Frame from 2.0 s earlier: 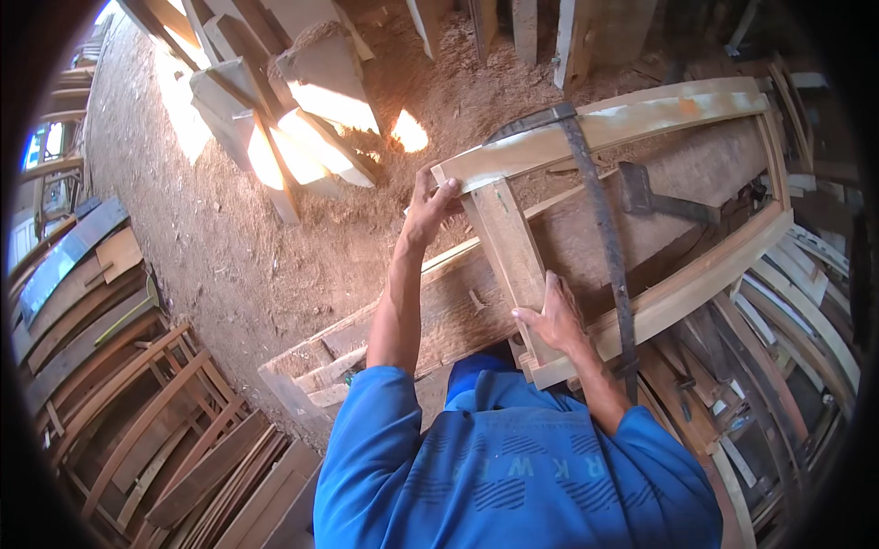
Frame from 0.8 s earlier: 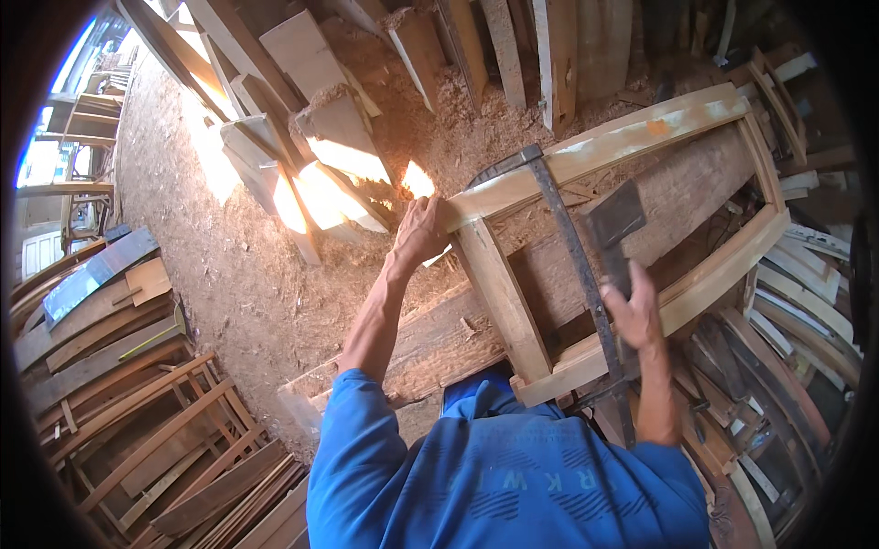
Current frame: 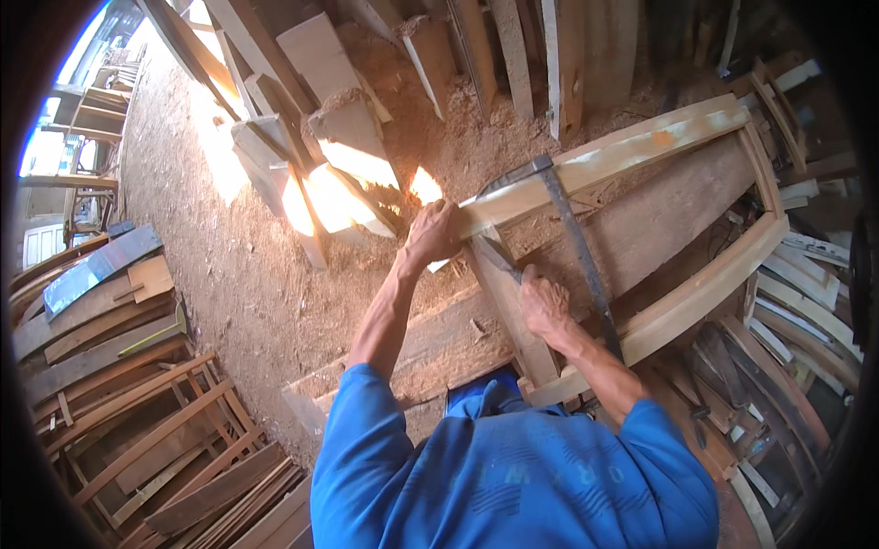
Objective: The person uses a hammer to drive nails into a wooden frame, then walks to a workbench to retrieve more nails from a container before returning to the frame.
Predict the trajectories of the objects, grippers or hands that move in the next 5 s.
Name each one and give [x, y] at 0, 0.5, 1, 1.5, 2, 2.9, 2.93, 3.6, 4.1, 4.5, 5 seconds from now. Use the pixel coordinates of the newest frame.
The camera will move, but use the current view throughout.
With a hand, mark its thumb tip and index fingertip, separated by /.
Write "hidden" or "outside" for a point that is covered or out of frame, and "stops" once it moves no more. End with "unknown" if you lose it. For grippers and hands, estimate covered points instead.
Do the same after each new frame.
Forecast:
hammer with dark metal head: [511, 269] [532, 277] [518, 295] [597, 290] [528, 347] [496, 398] [497, 395] [525, 390] [669, 285] [650, 263] [657, 270]
left hand: [455, 235]/[453, 205] [469, 233]/[456, 203] [466, 231]/[452, 200] [459, 221]/[447, 208] [444, 210]/[439, 200] [521, 389]/[524, 375] [520, 389]/[524, 376] [536, 390]/[531, 366] [529, 382]/[516, 363] [522, 377]/[515, 372] [530, 368]/[517, 361]
right hand: [531, 293]/[536, 280] [529, 307]/[541, 294] [526, 319]/[535, 305] [593, 320]/[603, 306] [536, 375]/[538, 349] [503, 425]/[512, 399] [503, 421]/[516, 394] [526, 415]/[534, 393] [669, 284]/[657, 271] [644, 245]/[641, 244] [630, 324]/[632, 323]

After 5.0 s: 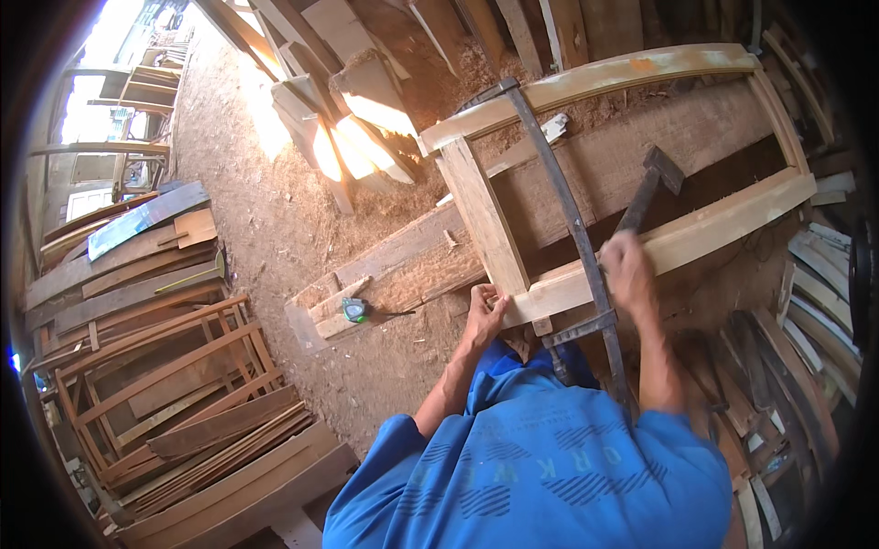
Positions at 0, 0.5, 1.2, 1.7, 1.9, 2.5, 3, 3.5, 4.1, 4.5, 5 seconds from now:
left hand: [507, 296]/[496, 290] [515, 292]/[505, 289] [507, 312]/[503, 293] [424, 356]/[425, 351] [407, 377]/[407, 378] [339, 398]/[342, 399] [264, 328]/[269, 326] [249, 313]/[253, 319] [193, 187]/[197, 188] [199, 161]/[201, 163] [207, 102]/[210, 105]
right hand: [607, 245]/[613, 248] [548, 357]/[562, 357] [548, 349]/[565, 341] [464, 305]/[475, 286] [401, 330]/[409, 312] [352, 315]/[354, 276] [373, 323]/[384, 301] [217, 230]/[227, 225] [271, 185]/[277, 190] [221, 103]/[223, 105] [246, 56]/[249, 58]

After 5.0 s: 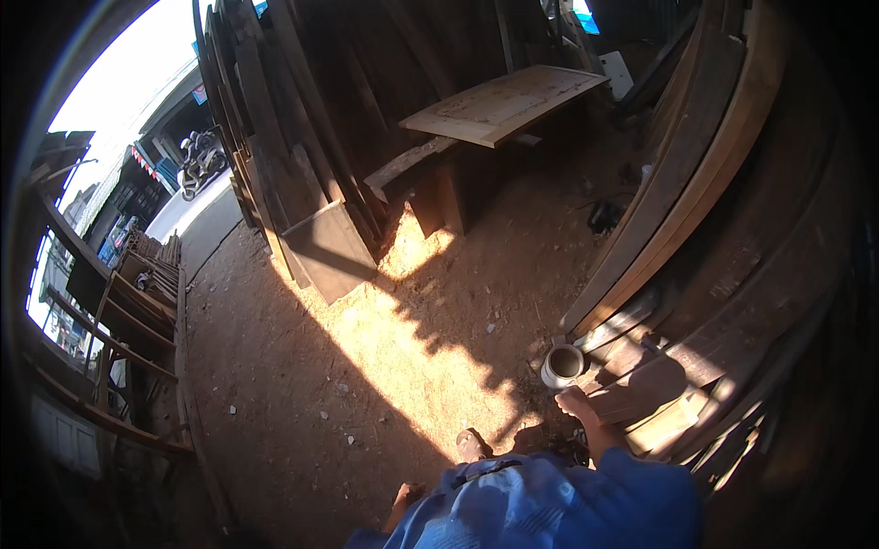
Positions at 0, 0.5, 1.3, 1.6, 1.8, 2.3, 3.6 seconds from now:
black rectangular nail container: hidden hidden hidden [721, 112] [721, 112] [721, 112] [738, 131]
left hand: [423, 479]/[421, 480] [469, 285]/[468, 285] [500, 154]/[490, 142] [522, 141]/[511, 129] [526, 141]/[514, 131] [526, 130]/[515, 117] [739, 152]/[735, 159]
right hand: [556, 396]/[562, 400] [556, 381]/[558, 387] [593, 226]/[595, 233] [598, 236]/[596, 240] [605, 235]/[605, 241] [652, 135]/[653, 138] [749, 107]/[759, 110]

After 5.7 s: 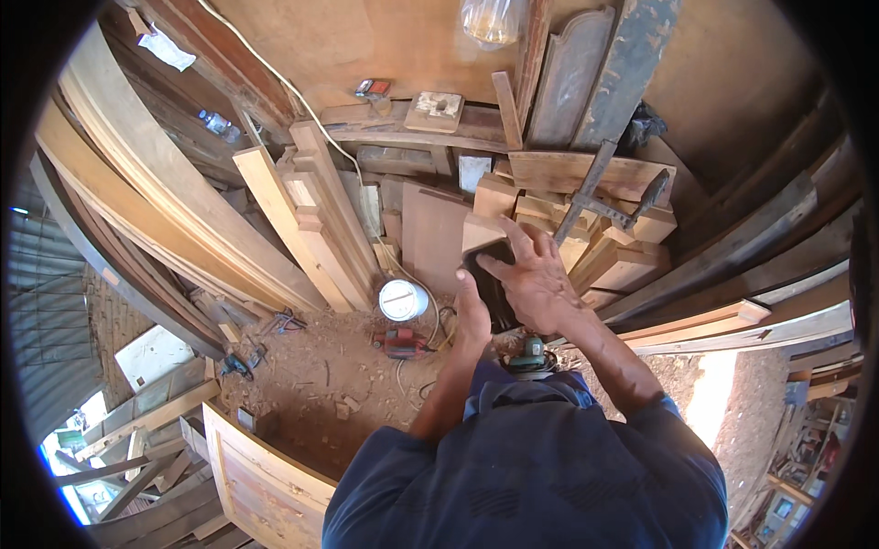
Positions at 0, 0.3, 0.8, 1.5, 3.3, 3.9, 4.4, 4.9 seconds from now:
black rectangular nail container: [490, 281] [496, 302] [505, 301] [513, 300] [521, 290] [529, 287] [518, 271] [527, 274]
left hand: [453, 272]/[480, 254] [471, 282]/[481, 269] [476, 284]/[487, 270] [489, 289]/[490, 274] [481, 278]/[499, 274] [481, 279]/[497, 269] [498, 281]/[495, 273] [508, 281]/[502, 277]
right hand: [515, 283]/[494, 259] [516, 285]/[500, 268] [510, 288]/[507, 273] [511, 296]/[511, 277] [530, 283]/[518, 266] [550, 269]/[541, 265] [506, 285]/[516, 278] [513, 289]/[525, 287]

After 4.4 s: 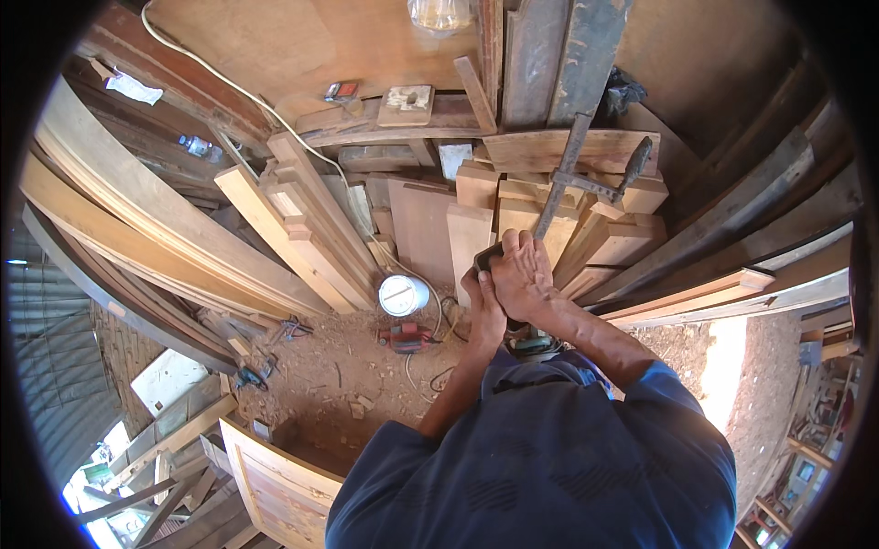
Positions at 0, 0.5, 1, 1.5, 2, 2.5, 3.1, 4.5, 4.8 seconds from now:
black rectangular nail container: [489, 265] [502, 268] [515, 278] [512, 275] [506, 274] [505, 262] [518, 273] hidden [512, 283]
left hand: [483, 272]/[482, 263] [495, 270]/[490, 266] [493, 263]/[490, 259] [481, 262]/[488, 256] [491, 265]/[487, 252] [504, 268]/[497, 259] [491, 257]/[493, 250] unknown
right hand: [492, 275]/[502, 267] [500, 277]/[513, 274] [519, 259]/[521, 258] [525, 266]/[524, 262] [516, 263]/[519, 253] [506, 273]/[517, 267] [528, 259]/[527, 252] [526, 285]/[523, 280] [524, 287]/[519, 277]

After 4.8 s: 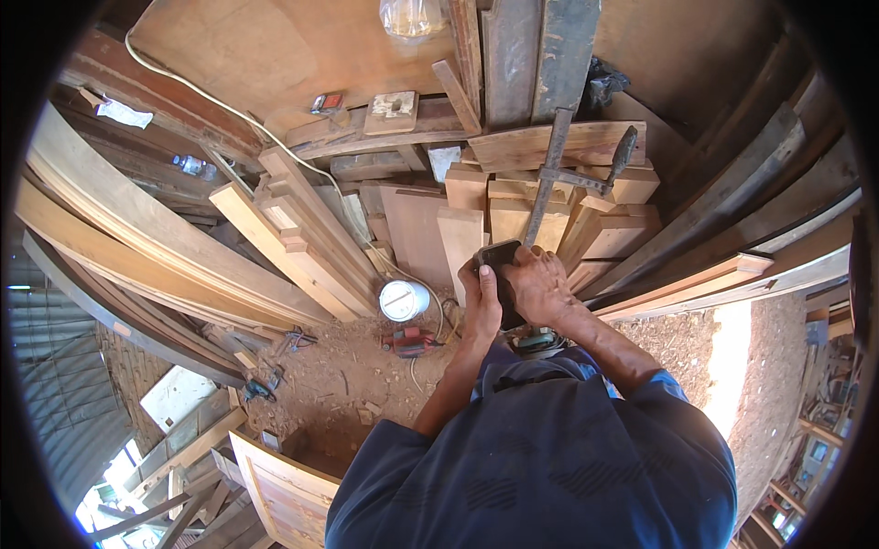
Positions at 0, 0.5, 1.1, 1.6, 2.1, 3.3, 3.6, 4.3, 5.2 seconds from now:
black rectangular nail container: [503, 283] [499, 280] [500, 288] [490, 289] [476, 299] [504, 309] [509, 308] [510, 312] [520, 305]
small bunch of metal nails: hidden hidden [527, 278] hidden hidden hidden hidden hidden [568, 268]
left hand: [485, 269]/[480, 258] [486, 271]/[477, 261] [469, 271]/[477, 263] [463, 273]/[479, 263] [444, 290]/[478, 274] [481, 276]/[511, 271] [482, 275]/[513, 271] [485, 273]/[514, 273] [488, 267]/[520, 270]
right hand: [515, 286]/[509, 277] [509, 282]/[510, 278] [529, 276]/[531, 279] [520, 297]/[530, 296] [501, 309]/[504, 294] [526, 332]/[512, 325] [540, 310]/[527, 297] [530, 328]/[526, 323] [566, 284]/[563, 270]

